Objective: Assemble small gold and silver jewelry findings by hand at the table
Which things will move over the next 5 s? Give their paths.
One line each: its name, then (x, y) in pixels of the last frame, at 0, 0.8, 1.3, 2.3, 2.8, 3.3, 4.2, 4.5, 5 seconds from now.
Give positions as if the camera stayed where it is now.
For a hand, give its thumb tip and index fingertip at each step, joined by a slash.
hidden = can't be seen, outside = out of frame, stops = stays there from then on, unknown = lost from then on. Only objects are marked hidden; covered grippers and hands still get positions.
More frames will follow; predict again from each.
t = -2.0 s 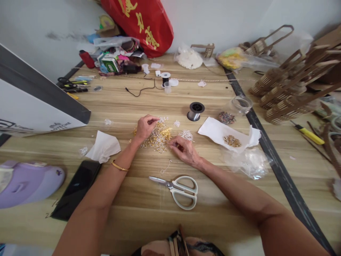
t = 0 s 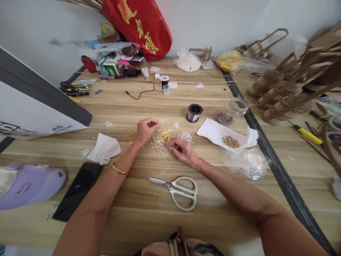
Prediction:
tiny silver bead: (158, 124) (160, 125) (166, 143) (167, 147) (167, 146) (167, 147) (167, 147) stops
left hand: (160, 125)/(159, 124) (160, 126)/(160, 124) (167, 144)/(166, 141) (169, 150)/(169, 144) (169, 149)/(169, 143) (168, 149)/(168, 142) (169, 149)/(169, 145) (170, 150)/(170, 147) (170, 151)/(170, 148)

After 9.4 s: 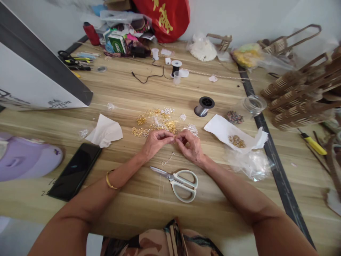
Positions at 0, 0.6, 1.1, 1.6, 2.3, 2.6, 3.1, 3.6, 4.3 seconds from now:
left hand: (176, 140)/(174, 138) (175, 140)/(175, 139) (176, 140)/(175, 137) (175, 140)/(176, 137) (166, 153)/(167, 157) (164, 153)/(166, 157) (168, 150)/(169, 153) (172, 140)/(171, 137) (173, 141)/(171, 138)

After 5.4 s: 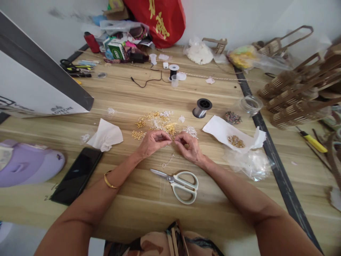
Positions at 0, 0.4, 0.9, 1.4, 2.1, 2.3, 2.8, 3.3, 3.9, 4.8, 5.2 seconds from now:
thin metal jewelry pin: (173, 140) (173, 141) (173, 141) (173, 141) (172, 140) (172, 140) (172, 140) (174, 138) (176, 136) (177, 135) (180, 135)
left hand: (173, 144)/(171, 141) (173, 144)/(171, 142) (173, 144)/(172, 142) (174, 144)/(171, 142) (172, 143)/(171, 141) (172, 143)/(171, 140) (172, 143)/(172, 141) (171, 142)/(172, 139) (171, 142)/(172, 141) (172, 144)/(175, 147) (172, 143)/(175, 145)
right hand: (175, 143)/(175, 143) (175, 143)/(175, 144) (175, 144)/(174, 144) (175, 144)/(174, 144) (174, 143)/(174, 144) (175, 143)/(174, 144) (174, 143)/(174, 144) (175, 141)/(175, 142) (177, 138)/(178, 139) (178, 137)/(179, 135) (182, 135)/(180, 135)

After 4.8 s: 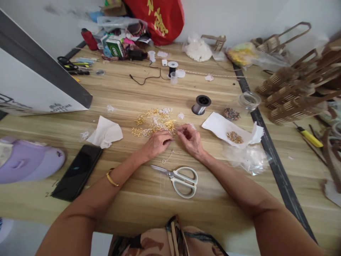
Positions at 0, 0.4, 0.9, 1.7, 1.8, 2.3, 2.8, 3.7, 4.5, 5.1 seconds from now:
thin metal jewelry pin: (176, 131) (179, 131) (179, 131) (176, 130) (175, 131) (170, 144) (172, 137) stops
left hand: (172, 141)/(175, 143) (171, 139)/(174, 141) (175, 150)/(173, 152) (171, 136)/(171, 136) (170, 134)/(170, 134) (168, 131)/(168, 131) (172, 136)/(172, 137) (161, 122)/(162, 122) (164, 121)/(166, 123) (165, 120)/(166, 124)
right hand: (178, 133)/(178, 131) (181, 131)/(180, 132) (180, 132)/(178, 132) (177, 135)/(176, 129) (176, 135)/(176, 129) (171, 146)/(170, 146) (173, 141)/(173, 137) stops

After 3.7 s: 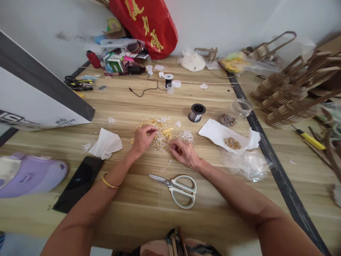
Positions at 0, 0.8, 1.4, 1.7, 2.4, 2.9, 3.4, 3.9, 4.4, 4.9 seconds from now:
thin metal jewelry pin: (170, 148) (170, 146) (170, 146) (170, 146) (173, 140) (175, 134) (179, 134) (178, 135) (172, 140) (172, 141)
tiny gold finding: hidden hidden hidden hidden hidden hidden hidden (165, 129) (170, 140) (171, 142)
left hand: (158, 132)/(159, 131) (162, 130)/(164, 132) (163, 129)/(164, 132) (162, 128)/(163, 130) (164, 129)/(165, 130) (169, 135)/(170, 135) (171, 133)/(172, 136) (166, 131)/(167, 131) (170, 141)/(170, 142) (172, 144)/(173, 145)
right hand: (171, 149)/(169, 147) (171, 149)/(169, 147) (171, 149)/(169, 147) (171, 149)/(169, 147) (174, 142)/(172, 141) (177, 137)/(177, 132) (179, 135)/(179, 137) (178, 136)/(179, 138) (174, 141)/(174, 142) (173, 142)/(173, 142)

